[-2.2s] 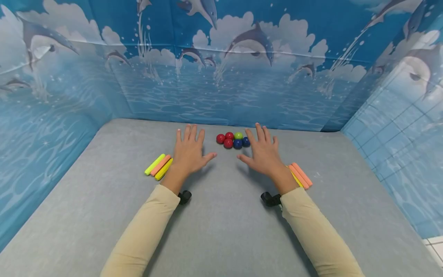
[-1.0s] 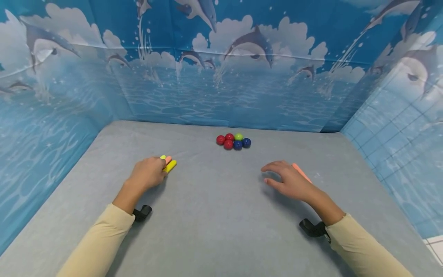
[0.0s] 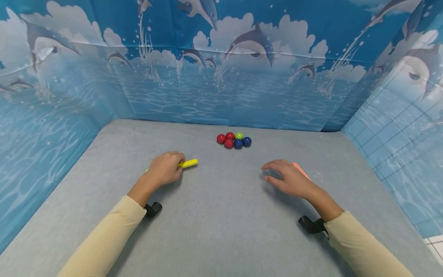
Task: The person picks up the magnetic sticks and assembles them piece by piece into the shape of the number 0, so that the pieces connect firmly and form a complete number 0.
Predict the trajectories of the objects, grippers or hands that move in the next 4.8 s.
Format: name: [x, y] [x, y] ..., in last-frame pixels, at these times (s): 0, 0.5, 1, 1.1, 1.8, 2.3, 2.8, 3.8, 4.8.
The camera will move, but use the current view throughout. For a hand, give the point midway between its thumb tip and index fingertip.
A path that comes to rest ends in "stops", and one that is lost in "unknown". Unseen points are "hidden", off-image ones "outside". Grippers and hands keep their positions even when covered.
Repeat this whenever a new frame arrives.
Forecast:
yellow magnetic stick: [187, 164] [203, 157] [225, 156] [227, 157] [233, 159] [233, 159] [233, 159] [232, 158] [228, 157]
blue magnetic ball: [247, 142] [247, 142] [247, 142] [247, 142] [247, 142] [247, 142] [247, 141] [257, 148] [253, 156]
left hand: [190, 165] [206, 157] [228, 156] [231, 157] [235, 158] [235, 159] [235, 159] [234, 159] [230, 156]
right hand: [270, 174] [269, 171] [269, 170] [269, 169] [264, 161] [259, 148] [254, 141] [261, 148] [258, 155]

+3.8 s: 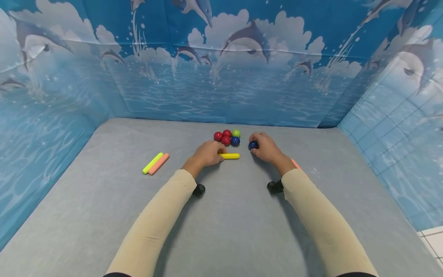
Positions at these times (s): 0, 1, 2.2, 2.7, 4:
blue magnetic ball: [253, 145] [250, 153] [248, 157] [248, 157] [251, 154]
left hand: [231, 157] [227, 154] [236, 156] [235, 157] [224, 135]
right hand: [258, 145] [255, 152] [253, 157] [253, 157] [256, 153]

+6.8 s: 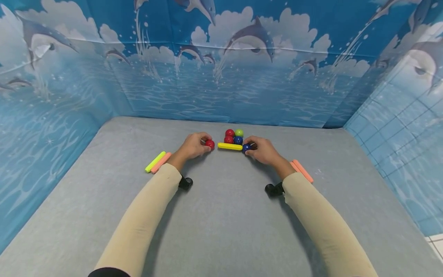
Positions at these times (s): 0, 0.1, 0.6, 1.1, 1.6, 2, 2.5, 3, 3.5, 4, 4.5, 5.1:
lime green magnetic stick: [156, 162] [156, 162] [156, 162] [156, 162] [156, 162] [156, 162] [157, 161] [156, 161] [150, 161] [169, 160] [192, 164] [202, 160]
left hand: [218, 144] [220, 144] [221, 143] [220, 142] [203, 139] [173, 146] [167, 157] [166, 157] [162, 154] [180, 152] [201, 156] [212, 152]

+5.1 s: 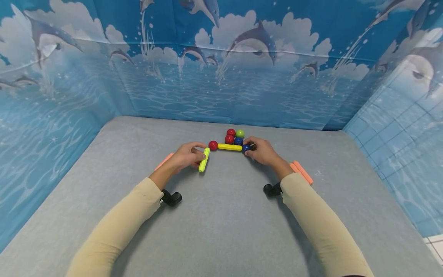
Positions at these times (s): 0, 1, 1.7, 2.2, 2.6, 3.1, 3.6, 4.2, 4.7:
blue magnetic ball: [239, 142] [239, 142] [239, 142] [239, 142] [239, 142] [239, 140] [238, 141] [225, 176] [218, 178]
left hand: [213, 152] [220, 150] [216, 150] [218, 144] stops
right hand: [251, 149] [251, 149] [251, 149] [250, 146] [249, 141] [246, 139] [243, 142] [229, 177] [222, 179]

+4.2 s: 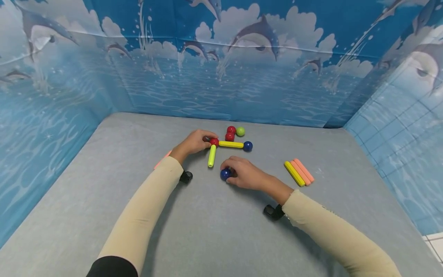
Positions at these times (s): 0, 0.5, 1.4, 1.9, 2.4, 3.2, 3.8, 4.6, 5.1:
blue magnetic ball: [226, 175] [218, 177] [213, 172] [210, 173] [209, 172] [209, 172] [207, 169] stops
left hand: [221, 141] [221, 141] [221, 141] [221, 141] [221, 141] [221, 142] [221, 141] [214, 148] [218, 152]
right hand: [230, 176] [223, 178] [220, 173] [217, 173] [216, 173] [216, 172] [227, 166] [250, 144] [249, 145]

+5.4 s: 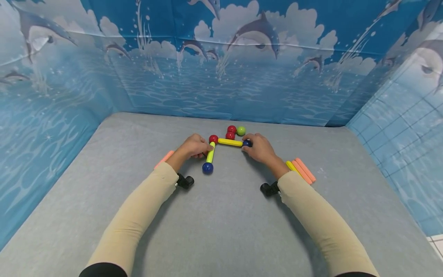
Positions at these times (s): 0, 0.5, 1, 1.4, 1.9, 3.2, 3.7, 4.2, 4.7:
salmon orange magnetic stick: [165, 159] [165, 159] [165, 159] [166, 161] [166, 165] [205, 185] stops
left hand: [217, 152] [204, 149] [175, 149] [177, 153] [180, 158] [212, 176] [213, 176] [209, 174] [205, 162]
right hand: [249, 144] [240, 139] [221, 141] [219, 140] [219, 139] [218, 138] [218, 138] [219, 136] [254, 129]

